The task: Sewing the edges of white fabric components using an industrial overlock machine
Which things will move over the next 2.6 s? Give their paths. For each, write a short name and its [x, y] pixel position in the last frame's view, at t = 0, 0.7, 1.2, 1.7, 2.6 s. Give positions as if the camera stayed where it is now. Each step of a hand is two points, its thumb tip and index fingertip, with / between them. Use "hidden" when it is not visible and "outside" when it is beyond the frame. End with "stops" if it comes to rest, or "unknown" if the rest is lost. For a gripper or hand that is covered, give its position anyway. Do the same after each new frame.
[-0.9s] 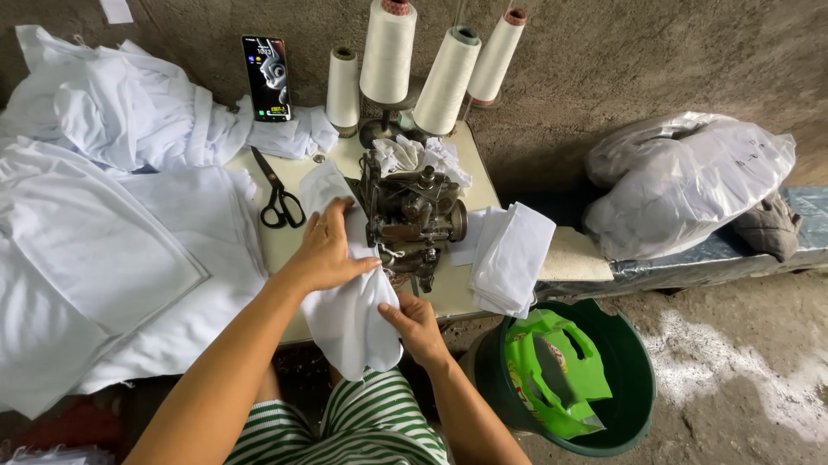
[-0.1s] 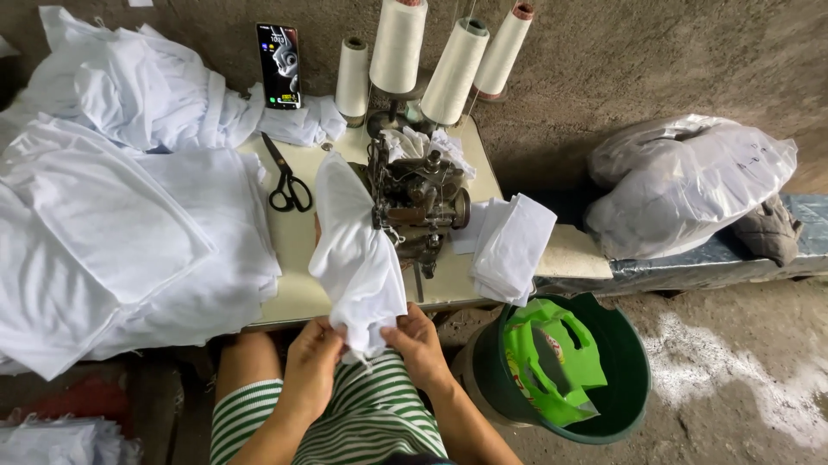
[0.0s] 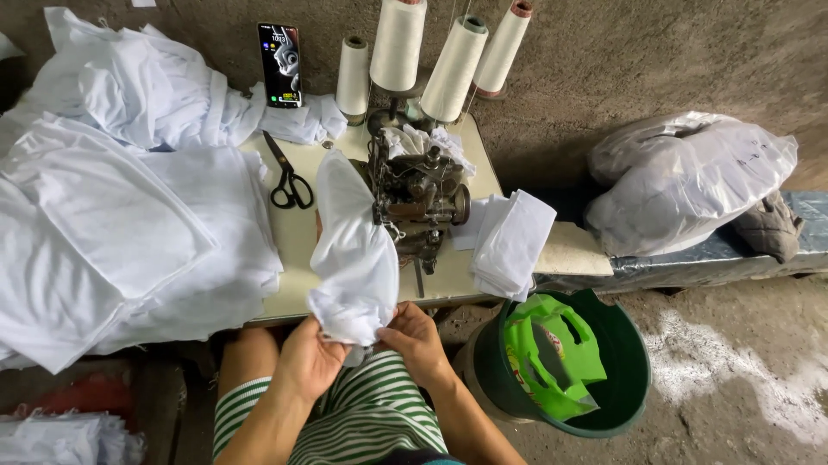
white fabric piece: [353, 254] [351, 267] [349, 265] [357, 266] [363, 270]
left hand: [329, 307]/[344, 297] [302, 319]/[337, 306] [340, 345]/[344, 322] [320, 322]/[331, 325] [379, 351]/[371, 337]
right hand: [378, 330]/[388, 319] [382, 326]/[374, 359] [393, 320]/[369, 331] [379, 362]/[386, 349] [395, 354]/[403, 348]

